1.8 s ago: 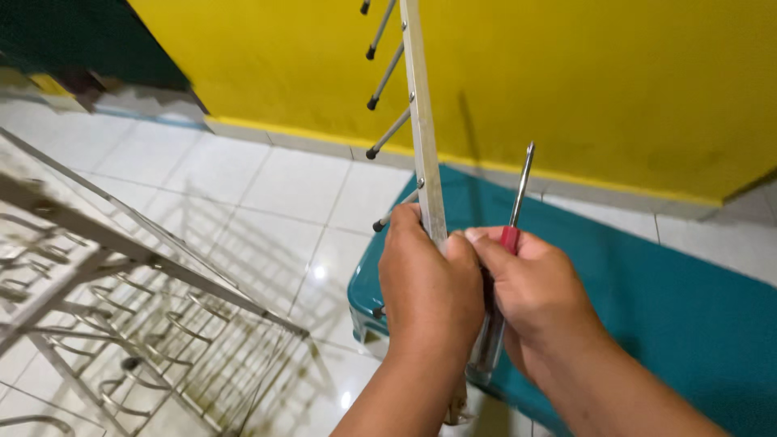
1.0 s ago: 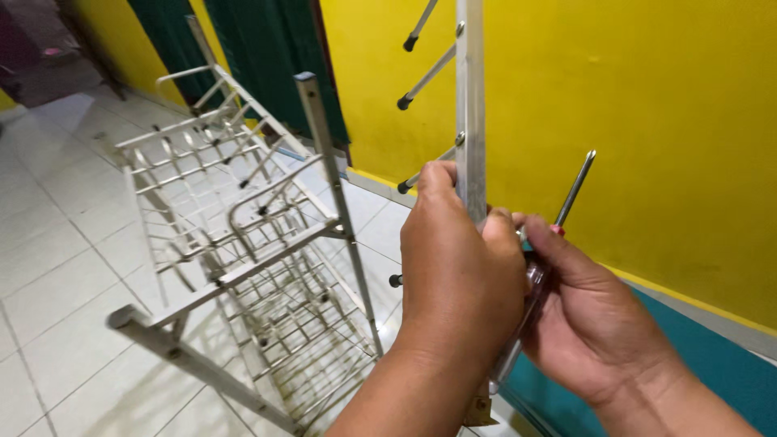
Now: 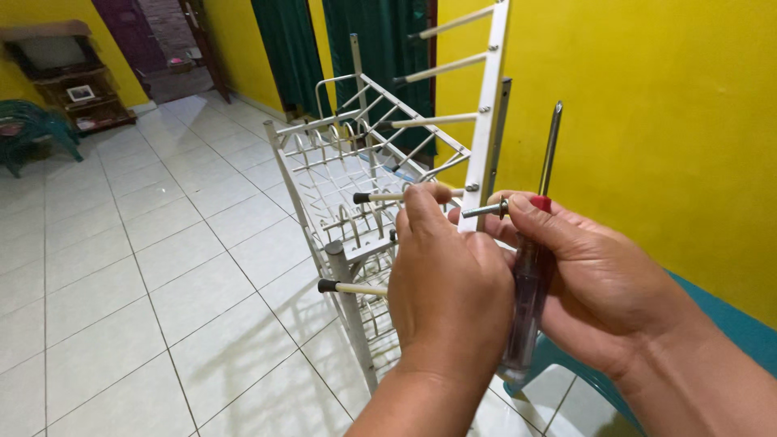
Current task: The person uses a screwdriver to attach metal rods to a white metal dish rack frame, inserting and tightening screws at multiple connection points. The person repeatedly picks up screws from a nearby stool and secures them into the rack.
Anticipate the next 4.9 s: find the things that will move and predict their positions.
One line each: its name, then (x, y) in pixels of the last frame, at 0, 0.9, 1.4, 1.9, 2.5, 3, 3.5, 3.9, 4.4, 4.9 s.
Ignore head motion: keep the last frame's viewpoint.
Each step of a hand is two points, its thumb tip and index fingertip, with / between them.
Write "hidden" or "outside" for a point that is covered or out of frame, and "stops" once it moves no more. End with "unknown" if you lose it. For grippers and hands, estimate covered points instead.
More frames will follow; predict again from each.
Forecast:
white metal bar with black-tipped pegs: (493, 73) (521, 9) (475, 10) (361, 26) (365, 21) (390, 26) (389, 31) (392, 30) stops
screwdriver with clear and red handle: (537, 231) (544, 119) (563, 102) (543, 120) (524, 119) (524, 111) (536, 106) (530, 116) (536, 119) (543, 113)
long metal screw: (487, 210) (497, 115) (516, 99) (498, 109) (479, 111) (482, 107) (494, 103) stops
left hand: (470, 221)/(447, 188) (513, 203)/(526, 225) (522, 125)/(528, 148) (436, 87)/(435, 114) (450, 72)/(443, 96) (464, 68)/(459, 91) (464, 70)/(457, 95) (468, 66)/(465, 94) (470, 61)/(467, 85) (472, 61)/(469, 85)
right hand: (531, 204)/(508, 214) (522, 98)/(508, 120) (542, 82)/(530, 94) (518, 110)/(512, 112) (496, 111)/(490, 115) (489, 110)/(487, 112) (509, 98)/(503, 106) (510, 100)/(503, 108) (514, 106)/(504, 113) (508, 109)/(502, 115)

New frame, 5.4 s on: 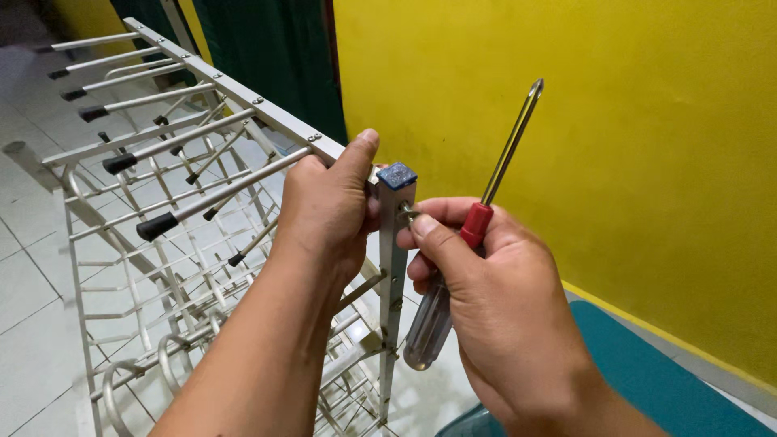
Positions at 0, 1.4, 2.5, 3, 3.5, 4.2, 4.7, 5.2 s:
white metal bar with black-tipped pegs: (209, 74) (158, 92) (171, 95) (176, 48) (175, 73) (179, 103) (178, 88) (176, 79)
screwdriver with clear and red handle: (476, 223) (419, 232) (424, 226) (425, 239) (416, 225) (414, 226) (426, 229) (416, 225)
long metal screw: (409, 214) (365, 211) (375, 210) (386, 218) (378, 214) (366, 209) (377, 212) (371, 207)
left hand: (371, 134)/(373, 162) (320, 122)/(330, 151) (341, 134)/(339, 170) (356, 134)/(355, 155) (344, 138)/(337, 163) (340, 133)/(332, 162) (341, 136)/(337, 165) (342, 129)/(340, 155)
right hand: (425, 225)/(418, 220) (385, 210)/(385, 215) (382, 213)/(383, 216) (400, 213)/(386, 229) (373, 210)/(372, 227) (373, 208)/(371, 220) (386, 215)/(381, 229) (376, 213)/(368, 231)

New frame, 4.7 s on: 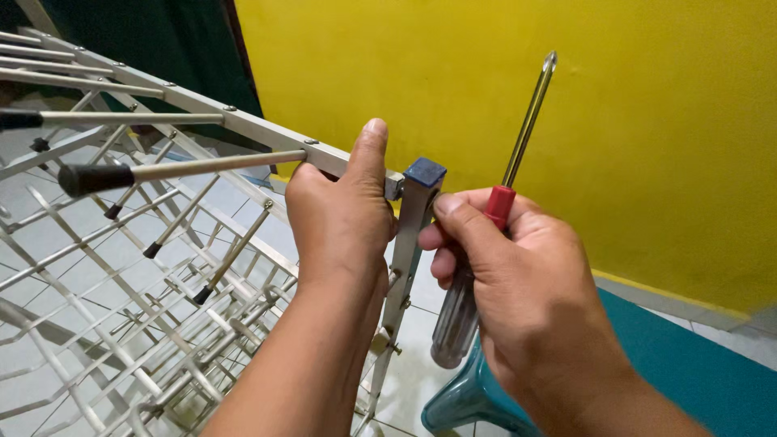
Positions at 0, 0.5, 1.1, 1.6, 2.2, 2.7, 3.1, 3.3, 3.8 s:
white metal bar with black-tipped pegs: (158, 89) (154, 76) (159, 67) (159, 63) (149, 63) (151, 66) stops
screwdriver with clear and red handle: (498, 209) (489, 207) (490, 207) (489, 204) (491, 213) (481, 207) (487, 205) (481, 213) (488, 210)
right hand: (450, 203)/(440, 218) (441, 203)/(428, 224) (445, 200)/(434, 222) (447, 191)/(433, 216) (447, 207)/(442, 216) (431, 199)/(433, 213) (438, 198)/(435, 220) (444, 196)/(438, 225) (438, 200)/(440, 212)

